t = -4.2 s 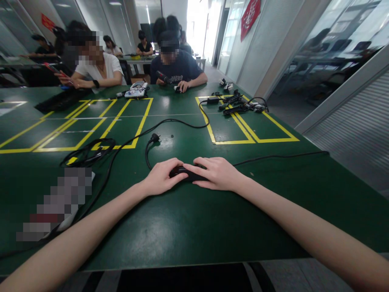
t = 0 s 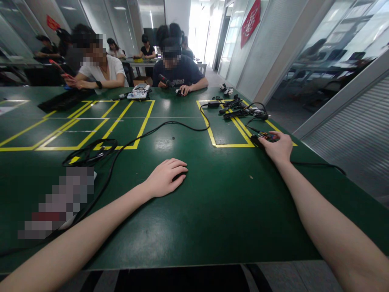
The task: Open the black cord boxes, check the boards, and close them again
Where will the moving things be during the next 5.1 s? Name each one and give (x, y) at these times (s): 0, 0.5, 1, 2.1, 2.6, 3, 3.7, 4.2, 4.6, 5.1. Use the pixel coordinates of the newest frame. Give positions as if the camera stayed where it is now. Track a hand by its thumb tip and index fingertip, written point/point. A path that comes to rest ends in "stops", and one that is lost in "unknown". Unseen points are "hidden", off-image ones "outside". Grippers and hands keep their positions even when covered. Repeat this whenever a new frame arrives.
black cord box with circuit board and power cord: (265, 140) (257, 141) (250, 142) (195, 173) (194, 172) (194, 172) (195, 169) (194, 169) stops
left hand: (185, 176)/(188, 174) (185, 176)/(189, 174) (185, 176)/(189, 174) (187, 181)/(186, 174) (188, 180)/(187, 165) (186, 174)/(186, 164) (183, 170)/(182, 171) (182, 168)/(182, 169) stops

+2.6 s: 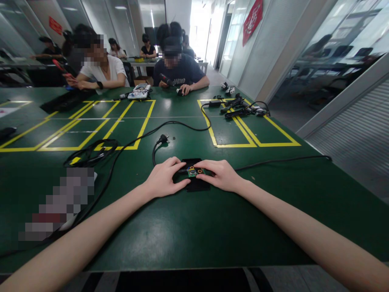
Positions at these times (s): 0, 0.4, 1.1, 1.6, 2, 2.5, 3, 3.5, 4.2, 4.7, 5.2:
black cord box with circuit board and power cord: (194, 173) (195, 173) (196, 170) (194, 169) (193, 168) (193, 167) (192, 165) (193, 176) (193, 174) (192, 170) (192, 169)
left hand: (189, 180)/(188, 165) (187, 175)/(187, 164) (183, 170)/(183, 171) (182, 169)/(182, 169) (181, 168)/(182, 168) (181, 168)/(182, 167) (180, 165)/(181, 165) (178, 176)/(179, 176) (179, 173)/(179, 175) (179, 171)/(180, 172) (181, 168)/(181, 172)
right hand: (196, 176)/(192, 169) (196, 176)/(191, 168) (193, 176)/(192, 161) (192, 175)/(192, 156) (200, 178)/(197, 156) (201, 179)/(197, 158) (206, 166)/(209, 168) (205, 174)/(206, 175) (205, 174)/(204, 173) (204, 169)/(201, 167) (204, 168)/(199, 168)

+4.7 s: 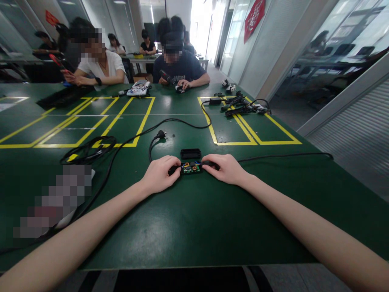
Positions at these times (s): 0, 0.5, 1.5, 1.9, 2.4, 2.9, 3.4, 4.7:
left hand: (178, 169)/(179, 170) (180, 166)/(180, 170) (186, 175)/(185, 155) (185, 175)/(184, 151) (185, 175)/(184, 151) (185, 176)/(183, 153) (185, 176)/(184, 160) (186, 174)/(185, 168)
right hand: (203, 167)/(201, 165) (204, 166)/(199, 166) (201, 159)/(197, 162) (201, 160)/(198, 152) (201, 160)/(197, 152) (203, 157)/(197, 154) (203, 156)/(197, 160) (198, 177)/(188, 165)

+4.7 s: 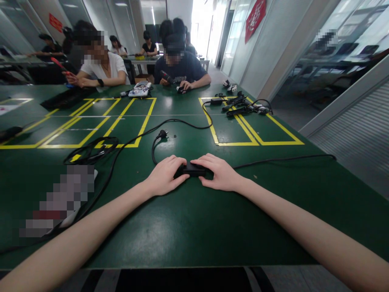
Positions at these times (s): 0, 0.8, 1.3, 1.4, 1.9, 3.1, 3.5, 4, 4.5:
black cord box with circuit board and power cord: (193, 170) (195, 173) (194, 173) (194, 171) (194, 172) (192, 170) (195, 171) (191, 171) (203, 159)
left hand: (188, 174)/(186, 168) (189, 176)/(190, 170) (191, 178)/(191, 169) (191, 178)/(192, 168) (191, 177)/(194, 168) (192, 179)/(192, 163) (190, 177)/(191, 169) (192, 177)/(189, 168) (186, 169)/(189, 153)
right hand: (200, 177)/(190, 165) (197, 177)/(192, 170) (195, 179)/(191, 169) (195, 179)/(191, 169) (194, 179)/(191, 168) (198, 175)/(192, 167) (194, 176)/(193, 167) (195, 177)/(190, 166) (203, 166)/(196, 151)

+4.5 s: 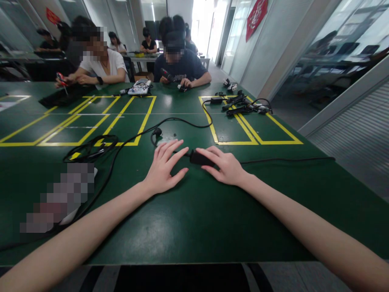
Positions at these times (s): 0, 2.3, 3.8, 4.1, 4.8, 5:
black cord box with circuit board and power cord: (202, 158) (278, 139) (273, 141) (273, 141) (265, 138) (263, 137)
left hand: (186, 168)/(189, 151) (188, 174)/(187, 176) stops
right hand: (203, 165)/(195, 149) (270, 136)/(278, 134) unknown

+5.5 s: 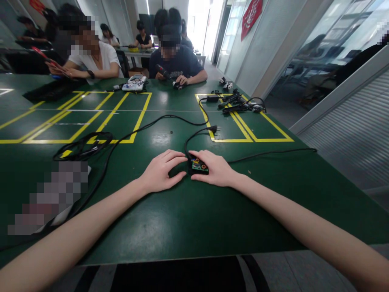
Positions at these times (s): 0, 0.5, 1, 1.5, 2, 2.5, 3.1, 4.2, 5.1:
black cord box with circuit board and power cord: (198, 165) (192, 174) (192, 172) (191, 168) (188, 168) (187, 167) (186, 166) (186, 162) (187, 170)
left hand: (184, 172)/(188, 163) (183, 173)/(182, 173) (183, 170)/(182, 171) (180, 170)/(181, 167) (177, 167)/(180, 163) (173, 167)/(179, 159) (175, 164)/(177, 164) (175, 162)/(178, 160) (173, 170)/(177, 170)
right hand: (191, 177)/(188, 153) (201, 164)/(196, 156) (204, 175)/(221, 171) (205, 165)/(209, 169) (202, 166)/(206, 171) (201, 167)/(203, 167) (194, 182)/(186, 159) (199, 167)/(197, 162) (204, 169)/(204, 169)

